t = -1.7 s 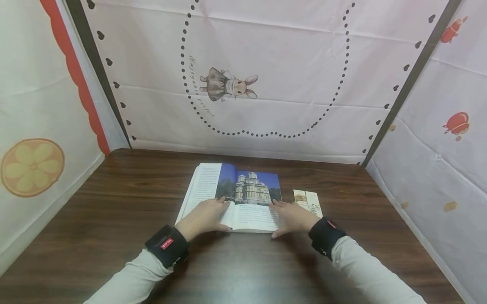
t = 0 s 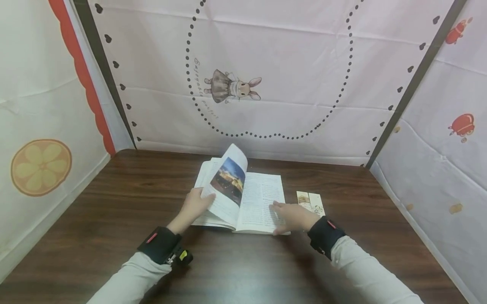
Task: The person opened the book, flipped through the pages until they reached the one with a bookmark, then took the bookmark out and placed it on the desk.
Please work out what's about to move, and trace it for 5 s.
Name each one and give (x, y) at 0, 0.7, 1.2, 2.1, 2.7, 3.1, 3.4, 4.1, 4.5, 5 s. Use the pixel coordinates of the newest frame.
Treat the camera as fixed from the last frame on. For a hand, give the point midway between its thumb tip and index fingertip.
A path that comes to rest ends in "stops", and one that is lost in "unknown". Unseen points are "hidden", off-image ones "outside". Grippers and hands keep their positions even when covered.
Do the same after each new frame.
left hand: (205, 194) (216, 196) (224, 211) (232, 208) (209, 184) (224, 203) (223, 209) (232, 216) (233, 215) (222, 200)
right hand: (262, 216) (263, 219) (267, 220) (251, 190) (265, 218) (265, 218) (265, 217) (258, 200) (245, 198) (262, 200)

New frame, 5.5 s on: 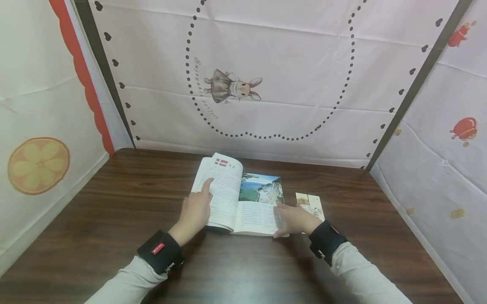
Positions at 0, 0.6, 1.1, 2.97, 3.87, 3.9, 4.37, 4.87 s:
left hand: (203, 187) (218, 215) (222, 218) (220, 214) (230, 216) (229, 215) (212, 199) (205, 193)
right hand: (264, 220) (264, 218) (265, 221) (264, 220) (252, 193) (252, 193) (257, 211) (257, 217)

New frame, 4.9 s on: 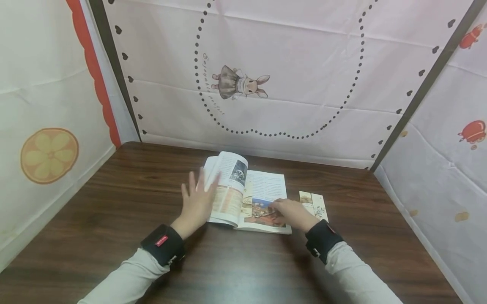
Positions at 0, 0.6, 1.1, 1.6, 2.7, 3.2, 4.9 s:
cream illustrated bookmark: (248, 199) (246, 198) (274, 199) (293, 209) stops
left hand: (210, 188) (221, 208) (219, 215) (219, 213) (226, 216) (229, 217) (226, 201)
right hand: (260, 214) (241, 194) (268, 201) (289, 208) (263, 219) (265, 216) (266, 221)

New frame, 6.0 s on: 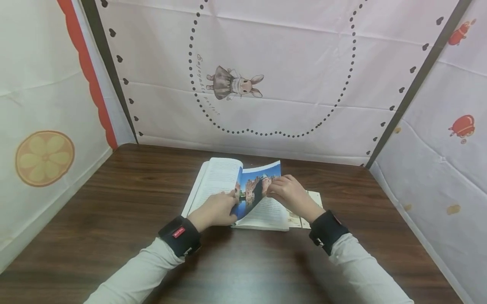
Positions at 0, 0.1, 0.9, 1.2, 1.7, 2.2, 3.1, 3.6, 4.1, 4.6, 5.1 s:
left hand: (229, 208) (232, 207) (223, 193) (210, 185) (219, 190) (228, 207) (223, 203) (201, 180) (222, 206) (233, 213) (230, 210)
right hand: (257, 195) (254, 194) (262, 202) (264, 218) (264, 217) (261, 199) (259, 194) (264, 214) (264, 216) (266, 205) (256, 187)

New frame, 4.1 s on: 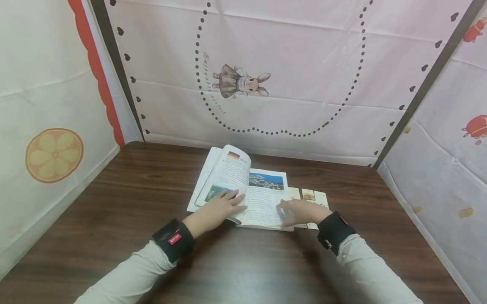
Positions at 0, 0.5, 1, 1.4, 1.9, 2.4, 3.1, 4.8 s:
left hand: (228, 205) (238, 212) (235, 209) (228, 200) (208, 182) (229, 207) (241, 211) unknown
right hand: (269, 215) (271, 204) (262, 187) (268, 197) (267, 215) (273, 216) (265, 192) (255, 197)

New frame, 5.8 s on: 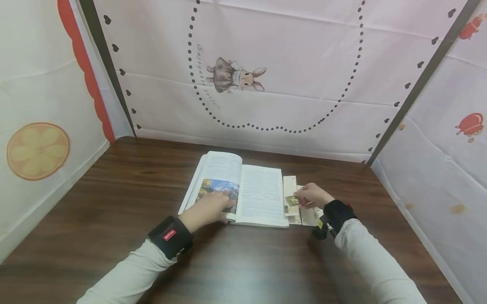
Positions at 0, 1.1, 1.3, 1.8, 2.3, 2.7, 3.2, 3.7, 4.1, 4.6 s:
cream bookmark with olive picture: (291, 196) (301, 201) stops
left hand: (222, 215) (219, 216) (221, 217) (227, 217) (232, 210) (228, 200) (201, 175) unknown
right hand: (284, 197) (258, 213) (260, 213) (265, 203) (260, 191) (263, 189) (263, 213) (265, 212) (267, 204) (259, 186)

